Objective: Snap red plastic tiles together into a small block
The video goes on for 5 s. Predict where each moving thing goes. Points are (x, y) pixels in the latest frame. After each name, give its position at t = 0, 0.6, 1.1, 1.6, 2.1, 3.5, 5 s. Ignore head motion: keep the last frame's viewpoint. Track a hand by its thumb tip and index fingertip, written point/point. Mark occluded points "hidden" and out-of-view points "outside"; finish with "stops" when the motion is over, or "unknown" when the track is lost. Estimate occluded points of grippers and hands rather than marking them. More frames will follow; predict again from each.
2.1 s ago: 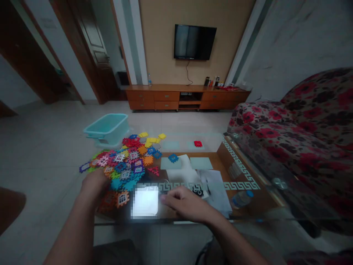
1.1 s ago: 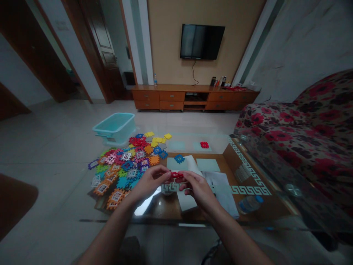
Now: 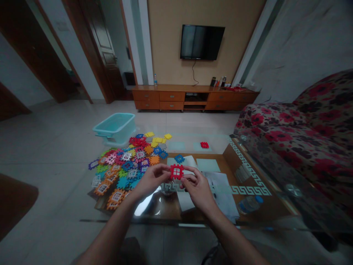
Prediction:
red plastic window tile: (176, 172) (175, 175) (175, 175) (175, 176) (176, 174) (184, 168) (179, 177)
red plastic window tile: (126, 156) (126, 156) (127, 156) (128, 156) (138, 157) (173, 170) (177, 177)
left hand: (172, 172)/(172, 169) (128, 163)/(120, 159) (131, 165)/(123, 162) (130, 163)/(126, 162) (145, 159)/(144, 154) (173, 176)/(168, 163) (178, 182)/(177, 173)
right hand: (181, 177)/(182, 168) (180, 179)/(180, 171) (180, 180)/(180, 171) (180, 181)/(179, 172) (182, 179)/(181, 170) (187, 171)/(190, 165) (179, 190)/(177, 167)

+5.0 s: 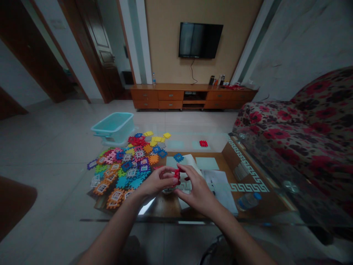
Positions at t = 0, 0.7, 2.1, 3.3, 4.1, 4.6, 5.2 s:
red plastic window tile: (178, 175) (177, 180) (176, 185) (174, 187) (172, 172) stops
red plastic window tile: (175, 175) (176, 179) (174, 185) (173, 187) (170, 170) stops
left hand: (177, 181)/(176, 172) (177, 183)/(175, 173) (176, 178)/(177, 182) (176, 179)/(176, 184) (170, 168)/(172, 166) stops
right hand: (178, 188)/(175, 165) (179, 188)/(174, 169) (178, 192)/(172, 174) (176, 192)/(171, 174) (173, 182)/(175, 176) stops

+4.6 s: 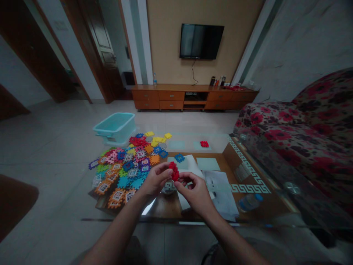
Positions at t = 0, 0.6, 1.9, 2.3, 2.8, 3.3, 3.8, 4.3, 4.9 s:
red plastic window tile: (174, 172) (174, 171) (175, 172) (175, 172) (175, 172) (171, 175) (174, 183) (175, 182) (184, 177)
red plastic window tile: (173, 171) (172, 170) (173, 170) (173, 170) (173, 171) (170, 175) (173, 182) (174, 181) (184, 177)
left hand: (173, 171)/(175, 166) (172, 170)/(174, 164) (172, 171)/(174, 165) (172, 170)/(175, 165) (171, 170)/(174, 165) (166, 170)/(174, 169) (169, 176)/(177, 177) (170, 175)/(178, 172) (174, 185)/(177, 170)
right hand: (176, 182)/(177, 177) (175, 182)/(177, 175) (176, 182)/(178, 177) (176, 182)/(178, 177) (176, 181)/(178, 177) (184, 183)/(182, 172) (185, 189)/(179, 176) (186, 189)/(181, 178) (193, 184)/(191, 175)

